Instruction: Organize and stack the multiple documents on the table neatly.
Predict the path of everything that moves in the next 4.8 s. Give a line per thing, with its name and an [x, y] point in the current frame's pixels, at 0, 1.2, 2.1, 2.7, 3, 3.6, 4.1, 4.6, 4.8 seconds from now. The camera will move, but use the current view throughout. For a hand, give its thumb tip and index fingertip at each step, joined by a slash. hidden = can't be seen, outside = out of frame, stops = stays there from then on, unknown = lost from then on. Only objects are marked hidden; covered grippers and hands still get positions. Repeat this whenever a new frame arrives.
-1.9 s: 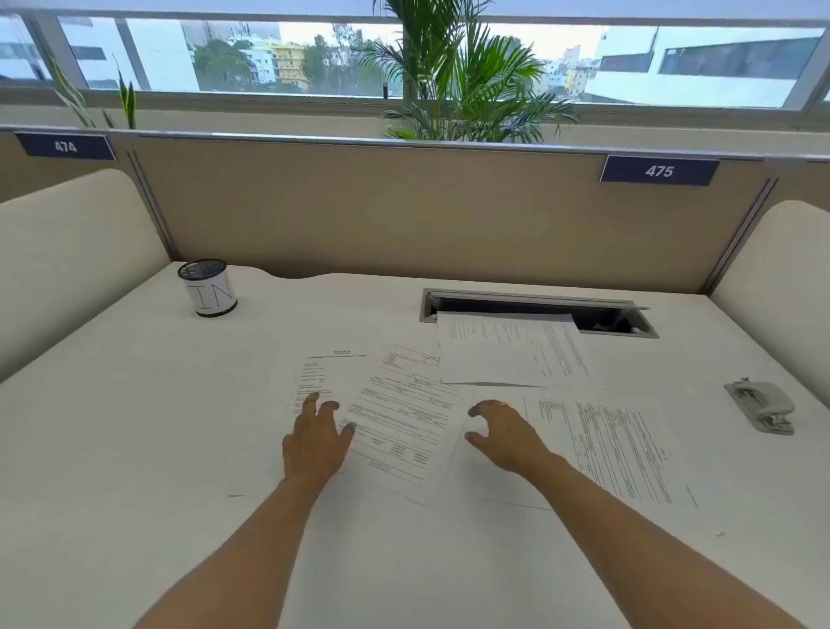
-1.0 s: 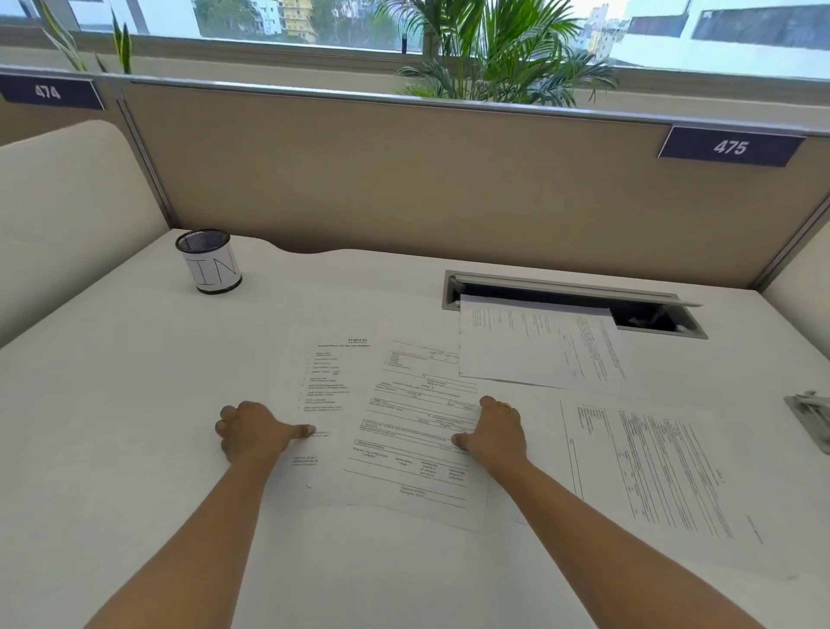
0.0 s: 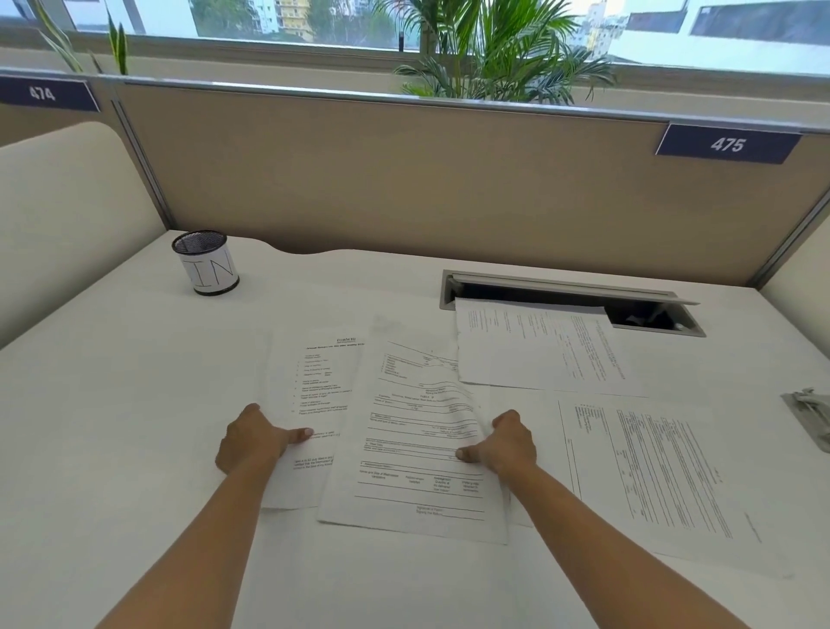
printed paper sheet with letterhead: [311, 415] [267, 375] hidden hidden hidden hidden hidden hidden hidden
printed paper form: [415, 431] [374, 400] [428, 427] [411, 431] [414, 429] [425, 427] [437, 430] [442, 429] [446, 428]
printed paper form, half blank: [646, 472] [646, 472] [646, 472] [623, 465] [613, 449] [625, 460] [621, 473] [673, 463] [692, 445]
left hand: [314, 430]/[267, 427] [272, 409]/[268, 396] [368, 435]/[368, 406] [356, 440]/[354, 413] [360, 439]/[357, 412] [374, 435]/[370, 411] [383, 437]/[381, 411] [388, 432]/[387, 406] [390, 432]/[391, 407]
right hand: [453, 452]/[496, 424] [442, 404]/[440, 402] [481, 424]/[485, 408] [528, 477]/[535, 436] [547, 487]/[560, 492] [630, 466]/[702, 469] [636, 484]/[703, 486] [691, 468]/[720, 469] [706, 446]/[735, 447]

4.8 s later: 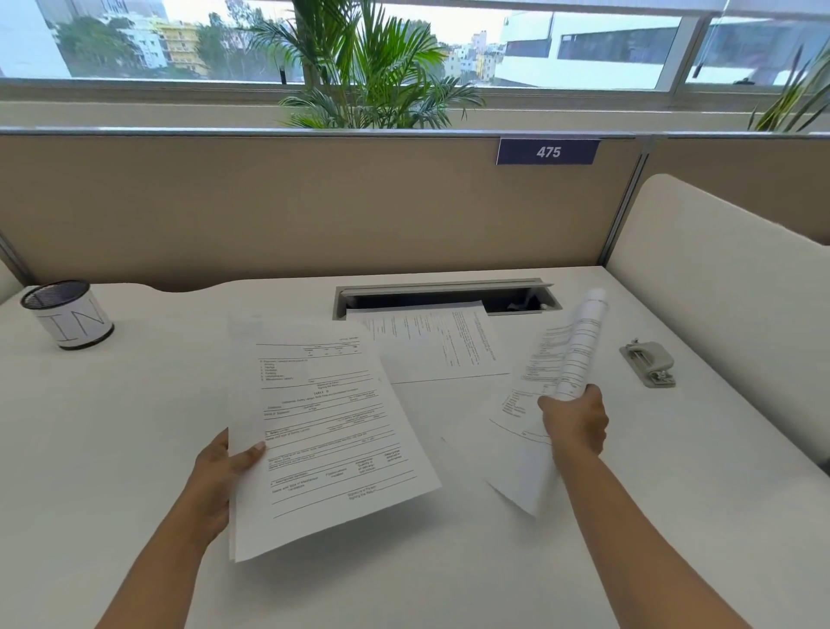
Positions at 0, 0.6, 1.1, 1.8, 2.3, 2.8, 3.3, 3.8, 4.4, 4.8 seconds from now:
printed paper form: [324, 432] [315, 410] [324, 402] [328, 398] [323, 402] [304, 412] [306, 417] stops
printed paper form, half blank: [542, 402] [470, 365] [443, 359] [441, 376] [461, 409] [456, 399] [427, 423] [425, 421] [435, 440] [436, 435]
printed paper sheet: [425, 342] [425, 342] [425, 342] [385, 324] [417, 479] [415, 493] hidden hidden hidden hidden
left hand: [269, 447]/[270, 423] [263, 431]/[264, 406] [274, 415]/[276, 395] [281, 409]/[284, 392] [271, 415]/[274, 396] [252, 426]/[255, 405] [252, 432]/[254, 411] [252, 435]/[254, 414] [247, 433]/[249, 412] [245, 438]/[246, 416]
right hand: [546, 400]/[569, 396] [459, 368]/[478, 365] [445, 360]/[472, 361] [450, 374]/[492, 352] [473, 397]/[480, 353] [489, 368]/[499, 364] [456, 407]/[492, 397] [445, 414]/[472, 381] [456, 411]/[490, 390] [457, 413]/[488, 396]

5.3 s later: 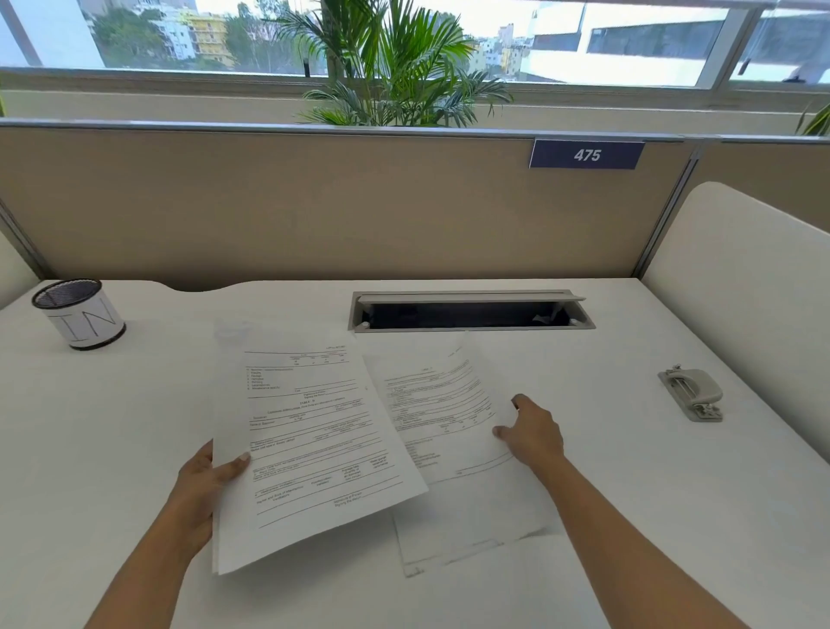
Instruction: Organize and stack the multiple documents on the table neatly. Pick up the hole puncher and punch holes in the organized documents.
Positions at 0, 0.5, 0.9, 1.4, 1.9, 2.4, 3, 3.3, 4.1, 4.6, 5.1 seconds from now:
printed paper form: [311, 438] [334, 437] [352, 494] hidden hidden hidden hidden hidden hidden hidden hidden
printed paper form, half blank: [456, 447] [491, 312] [427, 352] [399, 412] [402, 422] [398, 422] [399, 398] [399, 385] [400, 406] stops
left hand: [254, 459]/[257, 434] [277, 459]/[274, 434] [300, 456]/[303, 433] [300, 435]/[319, 425] [286, 411]/[329, 414] [334, 413]/[347, 400] [357, 424]/[356, 385] [358, 403]/[350, 379] [357, 417]/[355, 374] [353, 413]/[354, 372] [351, 395]/[355, 372]
right hand: [496, 427]/[514, 402] [540, 314]/[549, 304] [480, 349]/[494, 339] [459, 399]/[461, 395] [455, 418]/[449, 399] [447, 417]/[441, 400] [436, 399]/[438, 376] [439, 393]/[447, 370] [449, 382]/[456, 358] [501, 308]/[486, 300] [530, 290]/[520, 275]

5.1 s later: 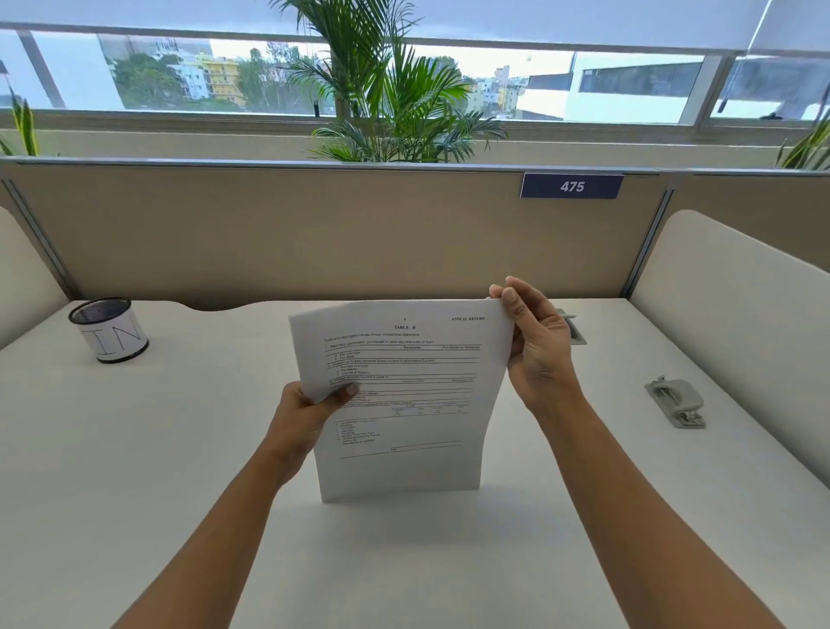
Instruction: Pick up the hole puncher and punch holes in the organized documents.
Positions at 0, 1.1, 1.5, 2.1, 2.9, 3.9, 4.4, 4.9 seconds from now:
right hand: [510, 296]/[503, 284] [498, 313]/[514, 307] [496, 317]/[505, 310] [495, 317]/[498, 287] [519, 304]/[501, 299] [447, 383]/[451, 366] [447, 384]/[451, 365] [444, 390]/[449, 370]

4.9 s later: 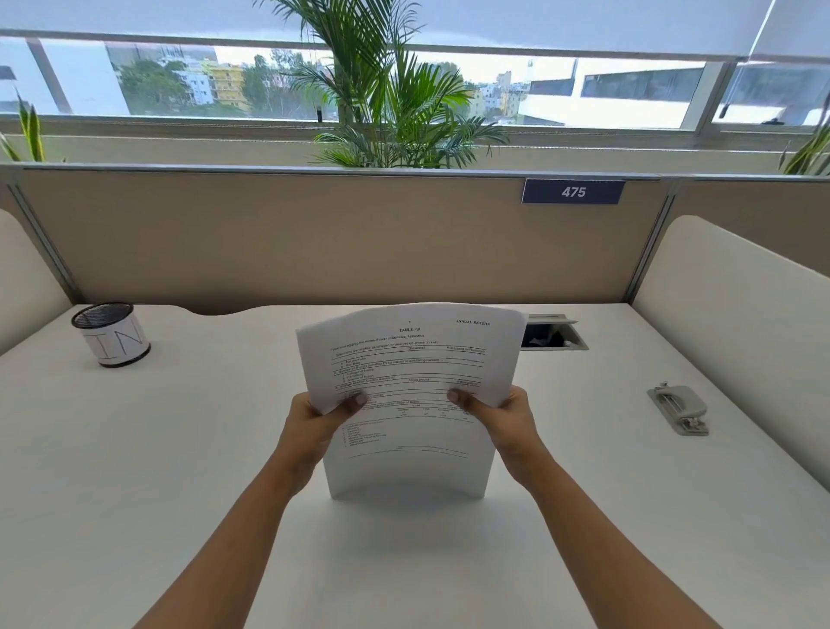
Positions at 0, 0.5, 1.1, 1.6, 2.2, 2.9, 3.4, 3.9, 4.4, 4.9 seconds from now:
printed paper form, half blank: [409, 402] [368, 362] [395, 368] [409, 398] [411, 412] [413, 421] [407, 398] [411, 367] [436, 362] [416, 371]
left hand: [371, 399]/[372, 379] [325, 376]/[321, 346] [316, 388]/[303, 358] [341, 428]/[336, 400] [337, 414]/[334, 398] [344, 416]/[337, 397] [323, 404]/[325, 392] [340, 408]/[335, 391] [354, 405]/[347, 375] [380, 384]/[375, 379]
right hand: [445, 396]/[450, 376] [489, 420]/[476, 412] [478, 411]/[474, 388] [484, 407]/[487, 397] [481, 407]/[490, 399] [483, 410]/[492, 398] [489, 434]/[518, 410] [452, 402]/[451, 387] [483, 383]/[480, 367] [468, 386]/[466, 375]

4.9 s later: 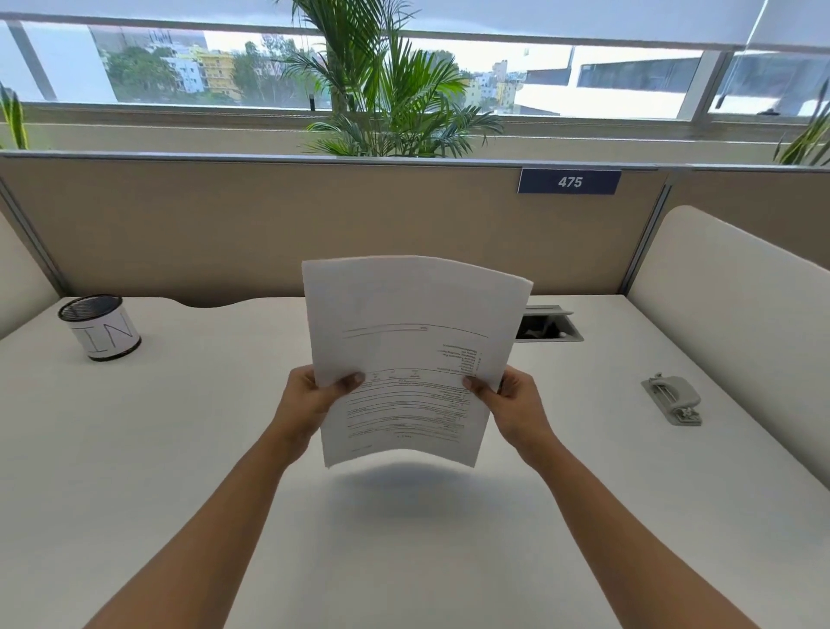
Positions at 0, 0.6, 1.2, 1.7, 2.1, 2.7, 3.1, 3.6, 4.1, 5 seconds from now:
printed paper form, half blank: [410, 363] [408, 380] [381, 352] [378, 340] [413, 359] [400, 391] [404, 398] [397, 402] [388, 394] [420, 398]
left hand: [373, 376]/[368, 372] [372, 381]/[370, 376] [352, 368]/[351, 357] [350, 371]/[344, 348] [300, 387]/[294, 365] [317, 424]/[315, 408] [315, 418]/[317, 404] [314, 410]/[320, 405] [322, 424]/[324, 418] [356, 442]/[350, 436]
right hand: [463, 378]/[461, 367] [457, 386]/[456, 374] [467, 406]/[466, 399] [457, 411]/[455, 384] [489, 391]/[491, 382] [485, 399]/[483, 388] [488, 395]/[488, 385] [489, 395]/[501, 377] [462, 435]/[467, 440] [458, 441]/[451, 430]

